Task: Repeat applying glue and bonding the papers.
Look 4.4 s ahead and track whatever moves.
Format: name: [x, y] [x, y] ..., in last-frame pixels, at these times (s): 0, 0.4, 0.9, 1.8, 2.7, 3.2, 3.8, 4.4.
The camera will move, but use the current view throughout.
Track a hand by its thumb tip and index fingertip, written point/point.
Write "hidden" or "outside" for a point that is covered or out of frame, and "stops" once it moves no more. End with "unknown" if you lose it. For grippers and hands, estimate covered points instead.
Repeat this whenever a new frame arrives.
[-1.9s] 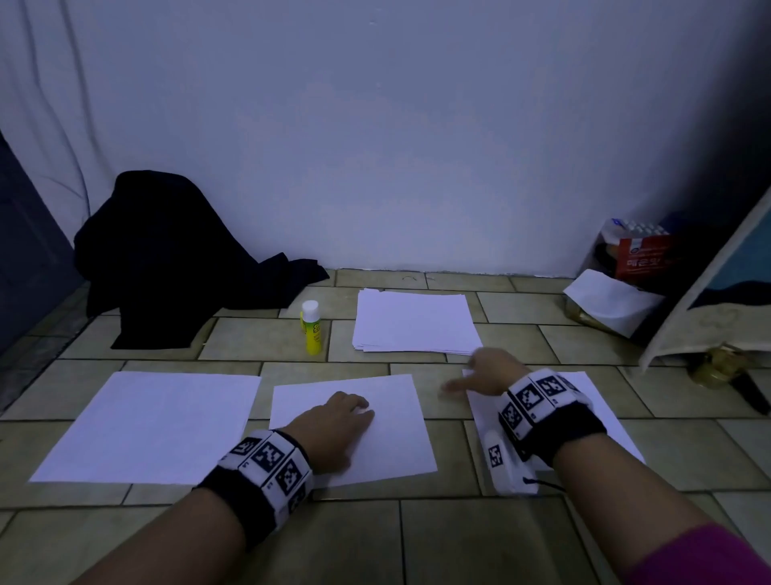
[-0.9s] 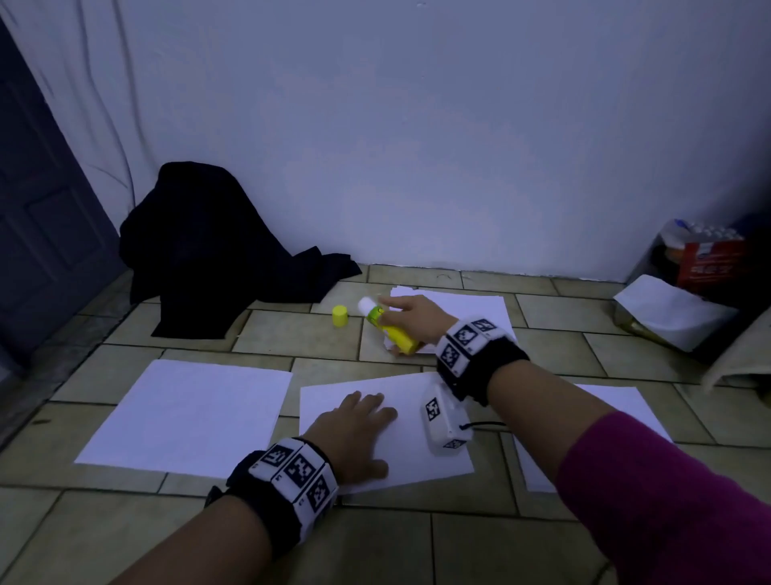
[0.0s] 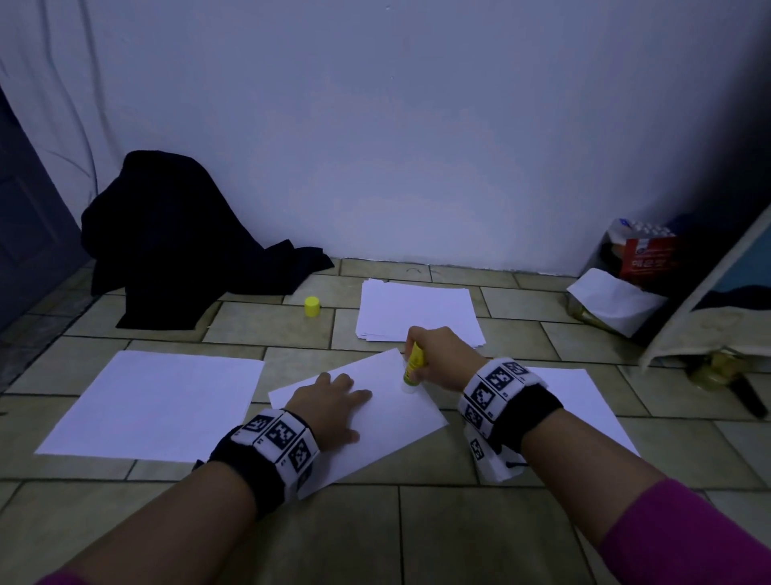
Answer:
yellow glue stick: [414, 363] [449, 379] [409, 339] [398, 367] [417, 338] [409, 358] [444, 354] [373, 333]
left hand: [360, 432]/[372, 387] [338, 430]/[364, 390] [347, 436]/[350, 392] [354, 441]/[347, 394] [362, 429]/[374, 392] [338, 420]/[374, 392] [345, 422]/[354, 385] [348, 430]/[358, 389]
right hand: [414, 375]/[408, 353] [439, 394]/[443, 360] [405, 339]/[411, 326] [399, 373]/[392, 351] [416, 338]/[418, 324] [412, 359]/[409, 344] [440, 357]/[444, 346] [372, 336]/[376, 323]

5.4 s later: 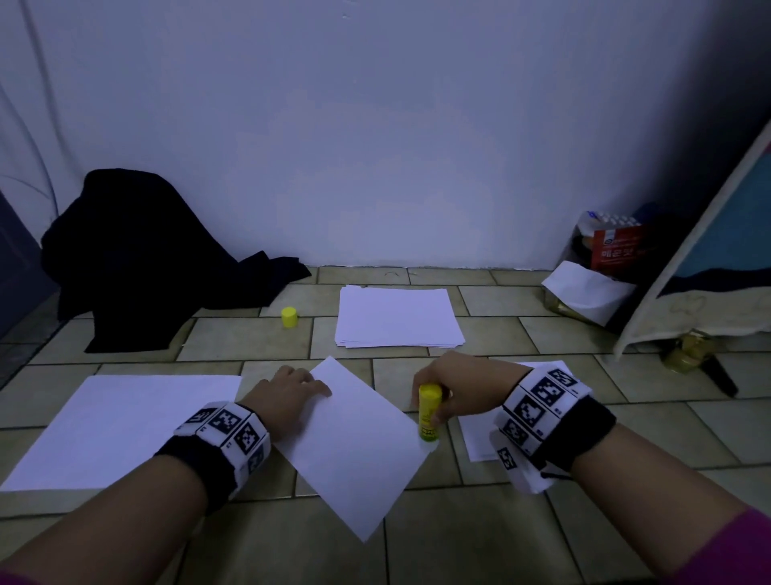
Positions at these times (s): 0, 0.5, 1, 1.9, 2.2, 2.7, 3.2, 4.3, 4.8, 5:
yellow glue stick: [429, 413] [396, 316] [306, 326] [292, 326] stops
white paper sheet: [349, 439] [346, 422] [333, 404] [347, 409] stops
white paper sheet: [524, 410] [524, 410] [524, 410] [524, 410] [521, 405] [525, 368] [395, 396] [380, 403] stops
left hand: [304, 420]/[331, 382] [296, 436]/[310, 388] [311, 437]/[294, 388] [309, 438]/[294, 388] [303, 444]/[294, 388] [308, 444]/[299, 385] [311, 447]/[296, 390] stops
right hand: [430, 419]/[416, 402] [408, 314]/[396, 318] [305, 340]/[305, 322] [429, 390]/[455, 351] [471, 449]/[497, 375] [512, 380]/[524, 363] [352, 387]/[369, 363] [337, 398]/[344, 383] [325, 401]/[347, 381] [323, 409]/[331, 388]

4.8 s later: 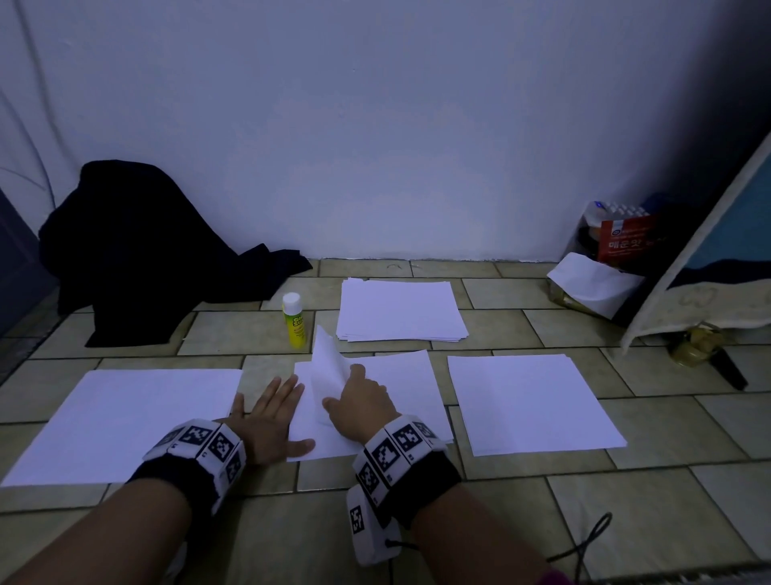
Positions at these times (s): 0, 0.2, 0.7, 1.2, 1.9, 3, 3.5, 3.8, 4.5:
white paper sheet: [381, 398] [376, 399] [368, 402] [366, 403] [368, 402] [354, 407] [351, 453] [354, 442] [357, 447]
left hand: [312, 442]/[299, 384] [311, 442]/[298, 385] [312, 441]/[299, 383] [315, 450]/[296, 359] [308, 447]/[306, 370] [321, 438]/[298, 375] [337, 446]/[334, 397] [338, 456]/[315, 370] [325, 408]/[306, 378]
right hand: [327, 396]/[349, 375] [325, 403]/[333, 382] [313, 417]/[331, 397] [345, 404]/[340, 390] [341, 416]/[340, 387] [383, 432]/[406, 365] [339, 421]/[353, 378] [325, 438]/[319, 368] [381, 406]/[383, 385]

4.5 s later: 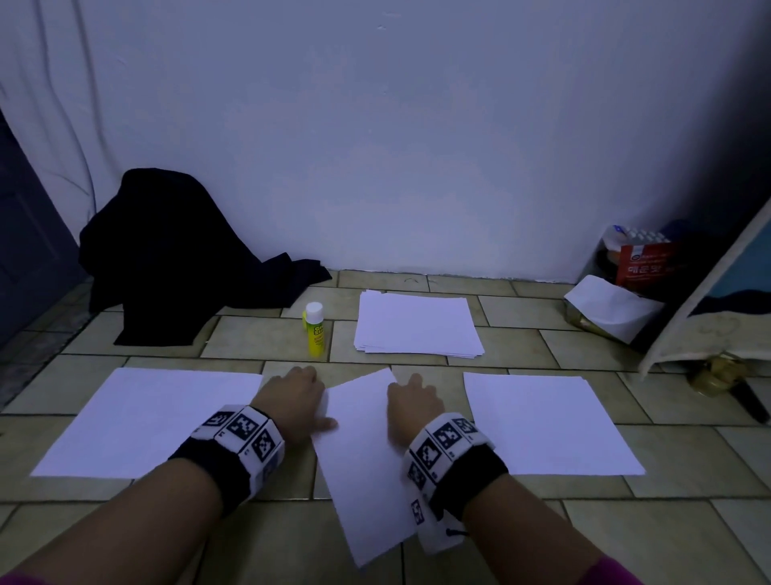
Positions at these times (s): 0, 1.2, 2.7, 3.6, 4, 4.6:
white paper sheet: [376, 458] [367, 437] [377, 456] [381, 425] stops
left hand: [342, 417]/[324, 387] [343, 458]/[313, 389] [356, 445]/[331, 382] [336, 475]/[322, 386] [329, 487]/[320, 385] [329, 490]/[315, 386]
right hand: [396, 419]/[399, 398] [397, 450]/[420, 379] [388, 443]/[402, 383] [422, 450]/[413, 372] [431, 449]/[422, 366] [447, 453]/[424, 360]

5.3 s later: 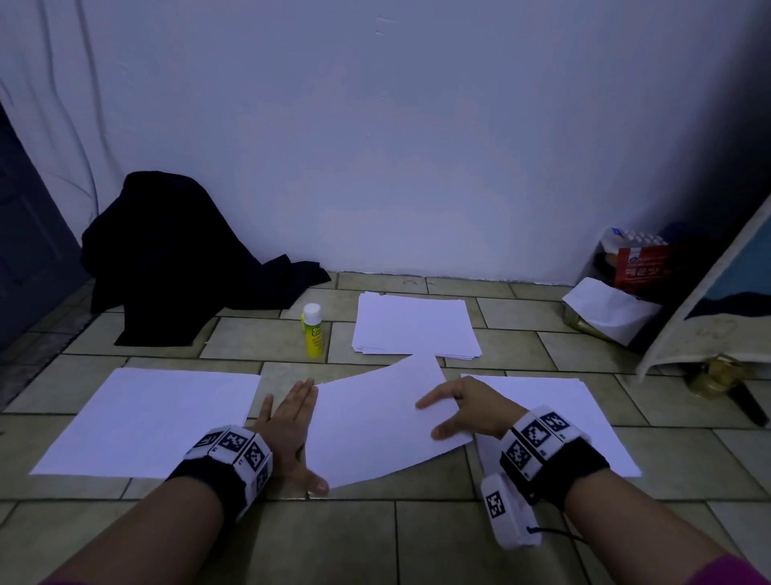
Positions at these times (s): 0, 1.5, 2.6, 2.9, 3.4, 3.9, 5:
white paper sheet: [381, 422] [412, 323] stops
white paper sheet: [154, 422] [154, 422] [154, 422] [154, 422] [158, 421] [159, 398] [343, 427]
left hand: [328, 488]/[312, 385] [346, 460]/[317, 385] [337, 454]/[309, 385] [334, 440]/[309, 383] [237, 457]/[204, 405] [180, 401]/[178, 383] [356, 445]/[368, 407]
right hand: [431, 435]/[414, 403] [457, 341]/[452, 327] [438, 482]/[476, 387] [437, 485]/[477, 387] [436, 483]/[477, 388] [436, 483]/[477, 388] [436, 426]/[478, 405]

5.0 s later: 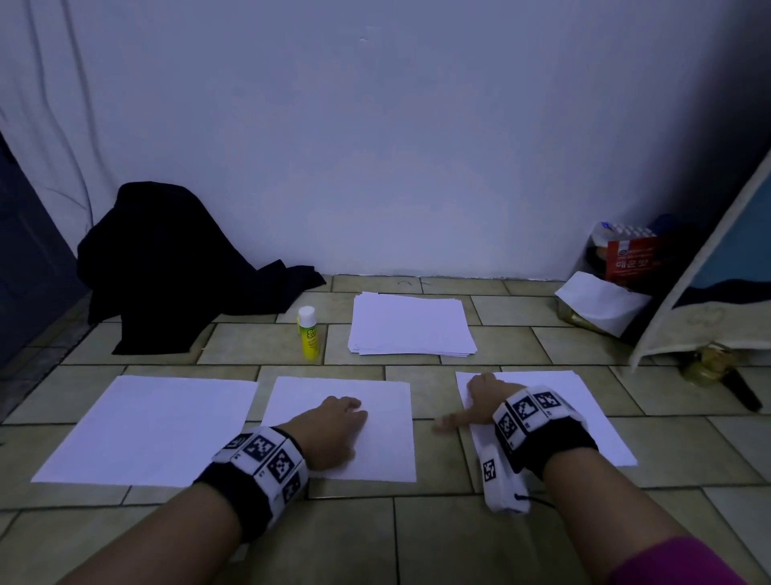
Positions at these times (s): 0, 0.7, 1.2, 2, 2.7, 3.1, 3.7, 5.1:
yellow glue stick: [308, 333] [308, 333] [347, 334] [387, 357] [431, 363] [381, 350] [393, 385] [412, 382]
white paper sheet: [340, 427] [342, 426] [343, 424] [345, 430] [342, 452] [356, 444] [359, 442] [348, 437]
left hand: [353, 444]/[365, 407] [338, 453]/[364, 404] [348, 458]/[363, 408] [338, 420]/[366, 399] [349, 459]/[351, 407] [347, 438]/[346, 408] [348, 437]/[347, 402] [351, 440]/[373, 403]
right hand: [433, 423]/[474, 401] [315, 341]/[321, 321] [332, 331]/[328, 304] [387, 369]/[381, 349] [427, 376]/[426, 352] [378, 352]/[376, 337] [393, 391]/[382, 376] [414, 389]/[404, 373]

